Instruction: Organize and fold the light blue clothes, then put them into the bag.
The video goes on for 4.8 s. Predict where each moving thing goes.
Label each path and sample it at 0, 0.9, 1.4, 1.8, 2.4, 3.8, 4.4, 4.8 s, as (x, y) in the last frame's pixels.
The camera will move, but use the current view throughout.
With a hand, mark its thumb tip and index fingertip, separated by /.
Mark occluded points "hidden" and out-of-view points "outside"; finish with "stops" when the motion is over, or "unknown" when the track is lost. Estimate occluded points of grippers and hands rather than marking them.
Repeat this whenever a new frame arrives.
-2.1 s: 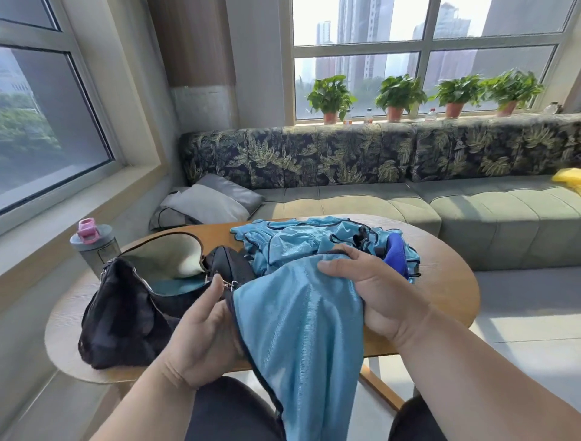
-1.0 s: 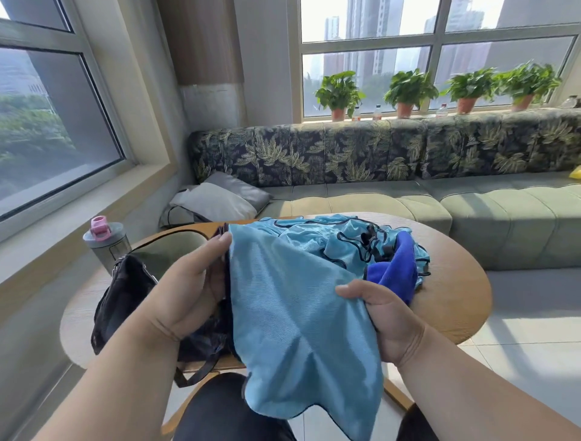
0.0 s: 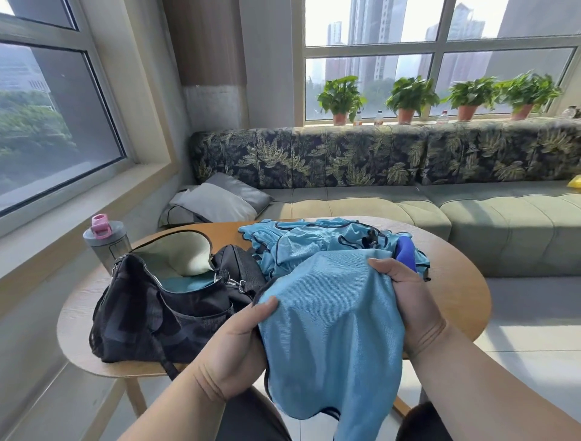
light blue vest with black trim: (334, 336) (337, 341) (341, 340) (339, 337) (341, 335) (319, 327) (336, 243) (326, 282)
left hand: (284, 306)/(302, 296) (273, 325)/(277, 278) (262, 290)/(304, 313) (280, 328)/(300, 322) (271, 303)/(314, 310) (273, 278)/(281, 283) (288, 196)/(287, 202) (291, 305)/(289, 313)
right hand: (366, 262)/(338, 261) (369, 273)/(344, 269) (366, 273)/(339, 269) (368, 273)/(343, 268) (362, 275)/(333, 264) (357, 265)/(348, 269) (363, 163)/(367, 187) (365, 282)/(363, 299)

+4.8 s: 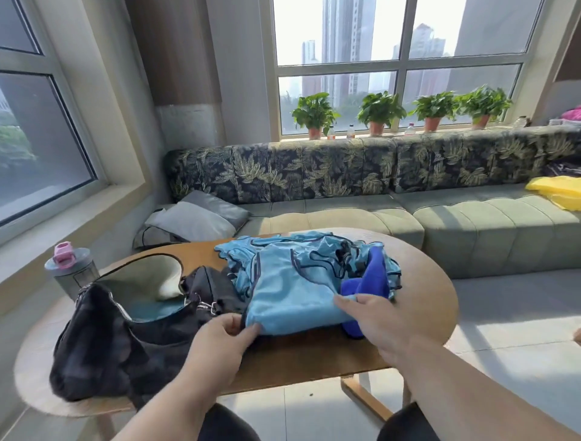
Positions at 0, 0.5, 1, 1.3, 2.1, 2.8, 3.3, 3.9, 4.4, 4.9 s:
light blue vest with black trim: (295, 298) (303, 355) (309, 356) (309, 320) (298, 278) (306, 360) (304, 353) (307, 346) (314, 344) (278, 279)
left hand: (260, 324)/(258, 333) (259, 392)/(259, 398) (262, 355)/(260, 366) (254, 294)/(250, 311) (250, 238)/(240, 238) (256, 327)/(251, 322) (269, 309)/(257, 299) (294, 374)/(289, 359) (291, 345)/(281, 318) (261, 302)/(245, 262)
right hand: (332, 295)/(332, 312) (347, 340)/(361, 362) (353, 325)/(348, 340) (357, 278)/(345, 285) (347, 225)/(340, 231) (352, 317)/(344, 325) (331, 320)/(331, 312) (325, 347)/(342, 356) (335, 329)/(322, 320) (305, 296)/(311, 287)

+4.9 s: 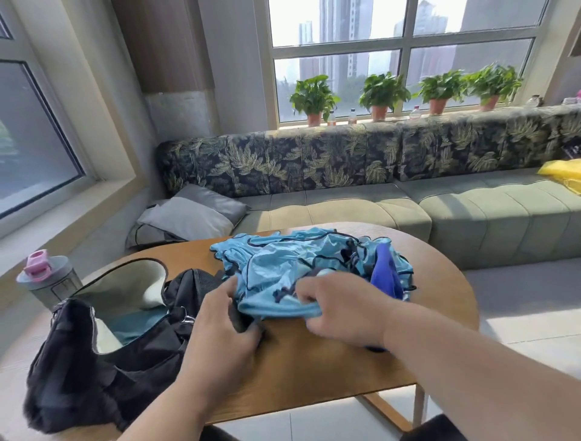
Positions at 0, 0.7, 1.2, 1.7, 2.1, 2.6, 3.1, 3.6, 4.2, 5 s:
light blue vest with black trim: (277, 296) (311, 381) (310, 368) (302, 355) (295, 368) (294, 382) (222, 437) (188, 416) (51, 346) (47, 337)
black duffel bag: (123, 344) (123, 344) (123, 344) (123, 344) (123, 344) (123, 344) (123, 344) (123, 344) (137, 376) (96, 363)
left hand: (258, 323)/(238, 276) (280, 408)/(284, 414) (277, 340)/(281, 352) (271, 337)/(268, 350) (267, 366)/(260, 355) (274, 374)/(271, 382) (240, 372)/(230, 360) (85, 352)/(119, 315) (45, 406)/(49, 405) (33, 419)/(30, 412)
right hand: (309, 317)/(316, 307) (328, 412)/(328, 386) (332, 347)/(336, 353) (330, 339)/(337, 324) (321, 347)/(329, 347) (323, 362)/(331, 358) (265, 393)/(257, 367) (236, 377)/(233, 367) (145, 292)/(132, 302) (127, 311)/(121, 314)

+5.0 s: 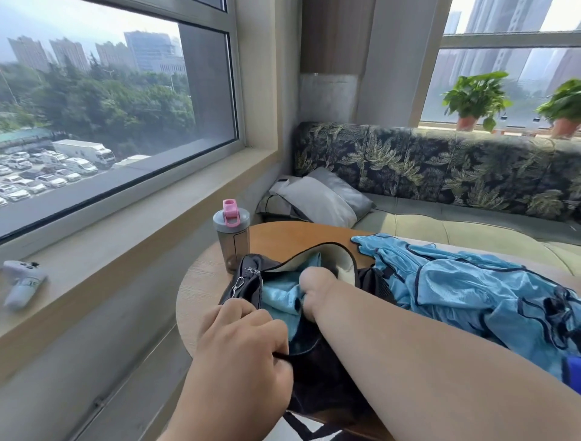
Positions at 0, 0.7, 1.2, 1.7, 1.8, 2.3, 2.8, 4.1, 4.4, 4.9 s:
light blue vest with black trim: (281, 293) (288, 279) (293, 275) (294, 279) (290, 278) (284, 289) stops
black duffel bag: (300, 332) (306, 336) (303, 336) (305, 335) (306, 339) (299, 335) (295, 331) (310, 339) (330, 338) (344, 342)
left hand: (267, 370)/(271, 364) (272, 371)/(275, 364) (267, 368)/(271, 359) (270, 368)/(274, 359) (273, 353)/(275, 351) (273, 287)/(246, 281) (239, 286)/(229, 301) (246, 289)/(237, 306) (257, 293)/(246, 312) (299, 301)/(289, 290)
right hand: (302, 282)/(293, 282) (271, 274)/(270, 289) (282, 280)/(276, 279) (267, 293)/(259, 301) (285, 294)/(281, 309) (326, 299)/(316, 264) (303, 291)/(307, 290) (316, 311)/(324, 298) (383, 292)/(362, 270) (395, 293)/(400, 268)

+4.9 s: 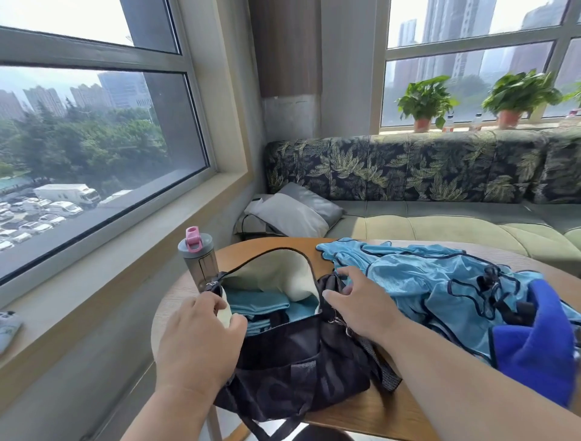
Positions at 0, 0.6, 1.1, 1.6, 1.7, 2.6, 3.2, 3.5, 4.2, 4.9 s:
light blue vest with black trim: hidden hidden (462, 321) (449, 335) (448, 341) (451, 380) (424, 352) (405, 328) (414, 289) (420, 323)
black duffel bag: (292, 341) (297, 341) (297, 355) stops
royal blue and black cloth: (537, 350) (537, 350) (526, 346) (541, 356) (521, 384) (520, 421) (513, 417) (516, 391) (539, 374) outside
left hand: (235, 309)/(228, 301) (362, 315)/(353, 320) (394, 345)/(387, 341) (398, 347)/(395, 348) (400, 346)/(397, 339) (428, 355)/(426, 361) (403, 379)/(412, 375) (379, 327)/(382, 316) (372, 249)/(361, 251) (389, 279)/(373, 279)
right hand: (328, 291)/(335, 269) (431, 338)/(430, 322) (473, 365)/(476, 364) (464, 308)/(458, 305) (463, 309)/(456, 303) (462, 319)/(459, 312) (449, 339)/(442, 318) (458, 426)/(443, 350) (529, 376)/(510, 341) (442, 323)/(437, 318)

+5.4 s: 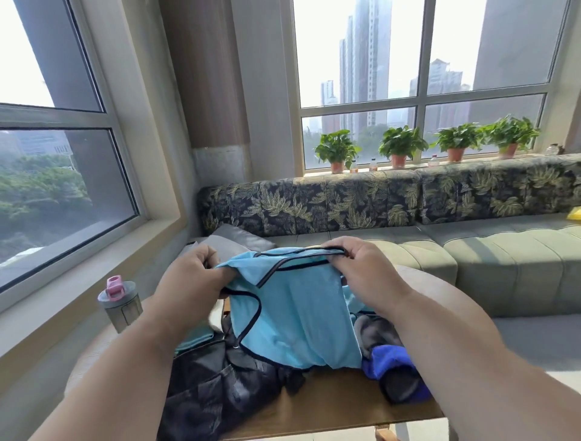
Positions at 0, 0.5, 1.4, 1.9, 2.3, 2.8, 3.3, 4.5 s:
light blue vest with black trim: (295, 305) (286, 269) (336, 379) (354, 390) (356, 387) (357, 399) (330, 404) (296, 413)
left hand: (236, 269)/(214, 270) (187, 173)/(181, 165) (313, 286)/(308, 274) (299, 304)/(313, 314) (319, 370)/(320, 339) (309, 323)/(301, 322) (280, 317)/(268, 311) (260, 324)/(264, 326)
right hand: (328, 254)/(316, 251) (325, 162)/(309, 154) (318, 318)/(302, 282) (328, 316)/(317, 277) (326, 318)/(317, 281) (330, 319)/(313, 298) (330, 323)/(312, 318) (334, 407)/(327, 403)

